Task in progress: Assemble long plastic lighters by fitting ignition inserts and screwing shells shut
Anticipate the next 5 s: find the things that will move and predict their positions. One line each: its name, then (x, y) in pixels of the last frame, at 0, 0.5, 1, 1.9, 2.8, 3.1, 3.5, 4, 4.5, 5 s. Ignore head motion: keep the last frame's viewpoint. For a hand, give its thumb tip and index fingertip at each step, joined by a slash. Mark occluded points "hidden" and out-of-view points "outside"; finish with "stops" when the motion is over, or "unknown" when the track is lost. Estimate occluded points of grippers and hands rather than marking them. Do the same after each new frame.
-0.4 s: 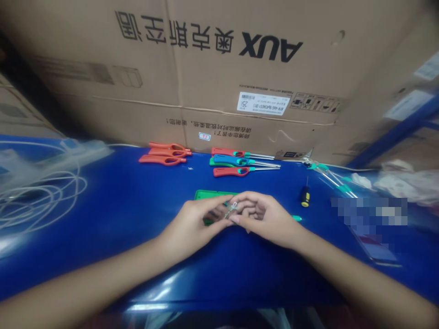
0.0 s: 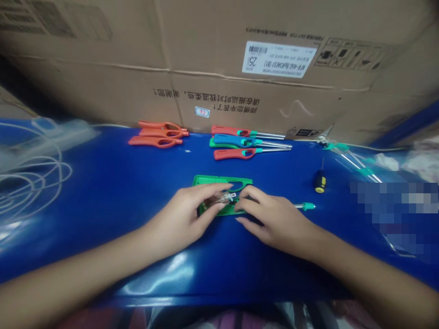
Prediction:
clear ignition insert: (221, 199) (221, 204) (221, 203) (222, 207) (222, 209) (221, 212) (221, 213) (220, 213) (222, 206) (220, 207)
left hand: (224, 203)/(234, 187) (227, 211)/(239, 202) (228, 209)/(235, 199) (229, 213)/(237, 206) (230, 215)/(238, 207) (229, 217)/(237, 211) (232, 218)/(239, 210) (232, 217)/(239, 209) (229, 211)/(234, 204) (230, 212)/(236, 203)
right hand: (241, 218)/(237, 214) (242, 216)/(237, 214) (241, 205)/(243, 209) (241, 205)/(237, 209) (240, 206)/(237, 212) (241, 209)/(239, 215) (241, 209)/(242, 217) (240, 210)/(240, 218) (242, 201)/(244, 208) (238, 207)/(242, 208)

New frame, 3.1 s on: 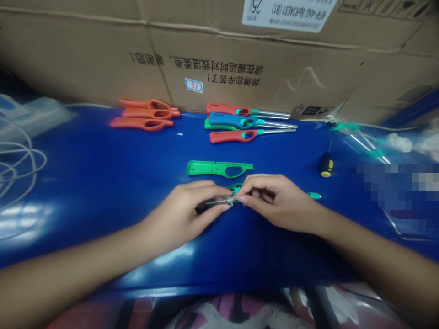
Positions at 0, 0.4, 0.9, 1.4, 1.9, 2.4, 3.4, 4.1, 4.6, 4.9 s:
left hand: (227, 207)/(236, 199) (231, 208)/(237, 199) (230, 207)/(238, 198) (227, 200)/(232, 193) (228, 202)/(235, 192) (227, 200)/(233, 190) (219, 200)/(228, 193) (215, 200)/(219, 199) (215, 204)/(220, 201) (216, 205)/(221, 198)
right hand: (240, 197)/(238, 204) (240, 198)/(241, 206) (239, 199)/(239, 207) (241, 190)/(243, 197) (237, 195)/(241, 197) (241, 188)/(244, 192) (247, 174)/(244, 174) (243, 194)/(234, 184) (239, 205)/(229, 191) (238, 204)/(229, 191)

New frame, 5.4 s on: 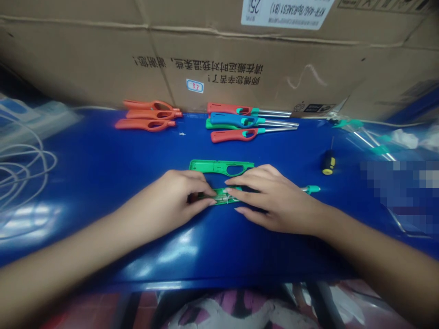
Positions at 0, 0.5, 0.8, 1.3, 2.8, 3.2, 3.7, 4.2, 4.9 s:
green lighter body with metal barrel: (230, 196) (232, 194) (233, 192) (238, 189) (235, 192) (230, 193) (230, 192) (231, 192) (231, 187)
green lighter shell half: (221, 167) (221, 167) (221, 167) (221, 167) (227, 179) (227, 185) (227, 188) (228, 189) (229, 184)
left hand: (215, 200)/(219, 200) (211, 198)/(215, 197) (215, 198)/(221, 194) (225, 211)/(238, 198) (215, 190)/(220, 175) (212, 199)/(220, 186) (213, 198)/(223, 188) (212, 199)/(221, 190) (215, 195)/(219, 183)
right hand: (240, 210)/(226, 195) (246, 209)/(229, 187) (252, 196)/(249, 194) (255, 193)/(252, 194) (251, 174)/(250, 176) (246, 195)/(235, 175) (244, 198)/(234, 180) (244, 197)/(237, 182) (248, 191)/(244, 185)

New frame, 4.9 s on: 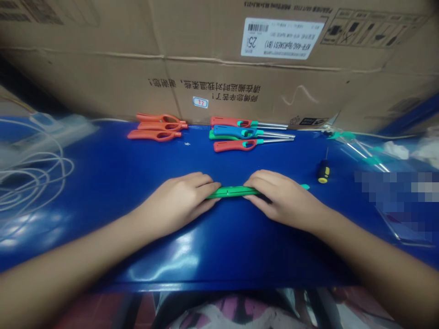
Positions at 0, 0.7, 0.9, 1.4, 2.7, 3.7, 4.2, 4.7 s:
green lighter body with metal barrel: (232, 193) (236, 179) (234, 184) (236, 188) (235, 196) (230, 181) (224, 177) (230, 184)
green lighter shell half: (230, 190) (234, 178) (233, 183) (234, 186) (233, 196) (227, 181) (222, 177) (227, 184)
left hand: (217, 200)/(221, 189) (218, 188)/(222, 177) (218, 190)/(225, 181) (222, 178)/(227, 176) (227, 203)/(234, 194) (217, 191)/(222, 180) (212, 185)/(218, 173) (216, 193)/(224, 182)
right hand: (248, 197)/(244, 191) (253, 183)/(253, 181) (247, 190)/(246, 184) (241, 195)/(236, 181) (245, 198)/(237, 193) (255, 181)/(252, 163) (265, 174)/(262, 172) (256, 185)/(254, 182)

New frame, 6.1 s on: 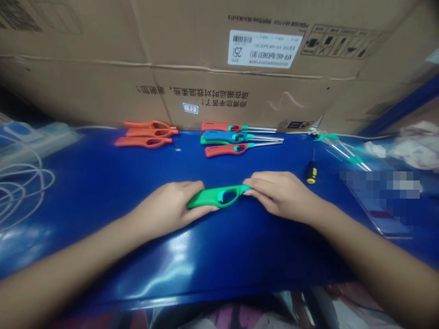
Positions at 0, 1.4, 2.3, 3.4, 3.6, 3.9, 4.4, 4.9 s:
green lighter body with metal barrel: (219, 196) (231, 189) (233, 194) stops
green lighter shell half: (217, 196) (227, 188) (230, 193) stops
black and yellow screwdriver: (311, 171) hidden hidden (263, 179) (263, 179) (262, 180) (260, 183) (266, 176)
small silver screw: (177, 149) (177, 149) (177, 149) (177, 149) (177, 149) (178, 152) (179, 156) (207, 174)
left hand: (216, 209)/(199, 204) (203, 183)/(203, 188) (192, 173)/(195, 165) (172, 155)/(174, 153) (174, 158)/(173, 156) (176, 157)/(178, 153) (181, 157)/(179, 158) (206, 177)/(207, 171)
right hand: (247, 192)/(244, 187) (292, 166)/(300, 176) unknown

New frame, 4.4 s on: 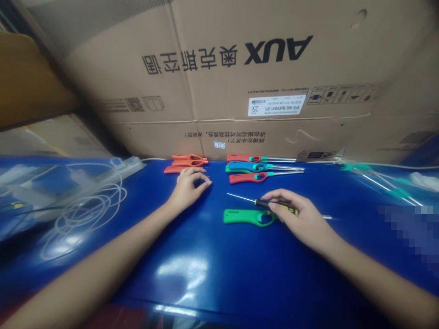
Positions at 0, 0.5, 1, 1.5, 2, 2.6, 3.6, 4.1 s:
green lighter body with metal barrel: (253, 218) (253, 218) (253, 218) (253, 218) (253, 218) (252, 216) (270, 236) (269, 237)
green lighter shell half: (250, 217) (250, 217) (250, 217) (250, 217) (250, 217) (249, 215) (266, 236) (266, 236)
black and yellow screwdriver: (274, 207) (280, 203) (281, 205) (291, 209) (282, 194) (291, 190) (279, 210) (278, 211)
small silver screw: (210, 182) (232, 197) (234, 202) (237, 216) (237, 220) (243, 219) (234, 229) (233, 229)
left hand: (211, 183)/(209, 183) (231, 200)/(231, 195) (232, 208)/(233, 200) (234, 221)/(241, 215) (237, 226)/(244, 214) (230, 222)/(239, 206) (252, 252)/(257, 231) (251, 251)/(256, 232)
right hand: (268, 203)/(263, 201) (280, 192)/(276, 199) (280, 194)/(277, 202) (282, 205)/(283, 205) (276, 200)/(282, 175) (284, 198)/(298, 172) (272, 219)/(274, 189) (271, 220)/(272, 191)

